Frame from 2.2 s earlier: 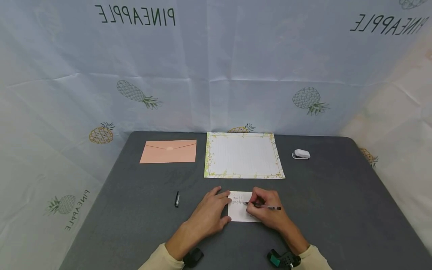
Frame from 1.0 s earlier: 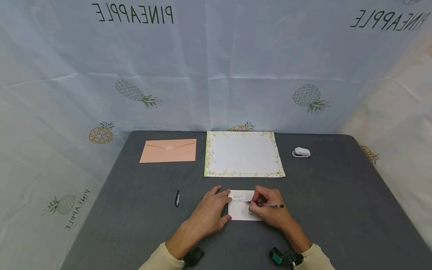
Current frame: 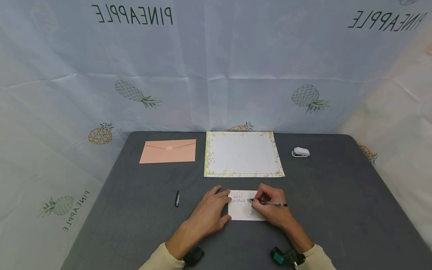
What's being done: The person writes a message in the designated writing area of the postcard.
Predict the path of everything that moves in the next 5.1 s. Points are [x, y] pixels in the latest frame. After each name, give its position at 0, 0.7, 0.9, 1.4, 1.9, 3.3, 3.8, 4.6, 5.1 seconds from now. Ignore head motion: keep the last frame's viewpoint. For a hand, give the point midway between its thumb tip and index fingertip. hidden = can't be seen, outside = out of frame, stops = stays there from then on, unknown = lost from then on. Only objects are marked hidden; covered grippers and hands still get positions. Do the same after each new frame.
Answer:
black and clear gel pen: [268, 202] [267, 204] [268, 203] [264, 203] [253, 207] stops
right hand: [256, 204] [255, 206] [256, 204] [250, 204] [240, 209] stops

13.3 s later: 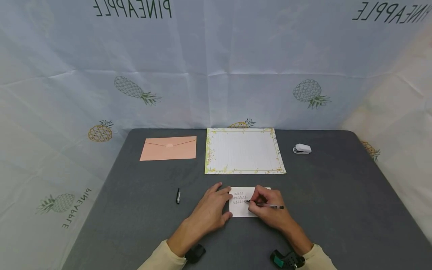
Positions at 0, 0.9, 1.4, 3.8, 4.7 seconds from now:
black and clear gel pen: [265, 205] [266, 205] [266, 205] [270, 204] [253, 209]
right hand: [252, 206] [255, 206] [255, 207] [258, 205] [241, 211]

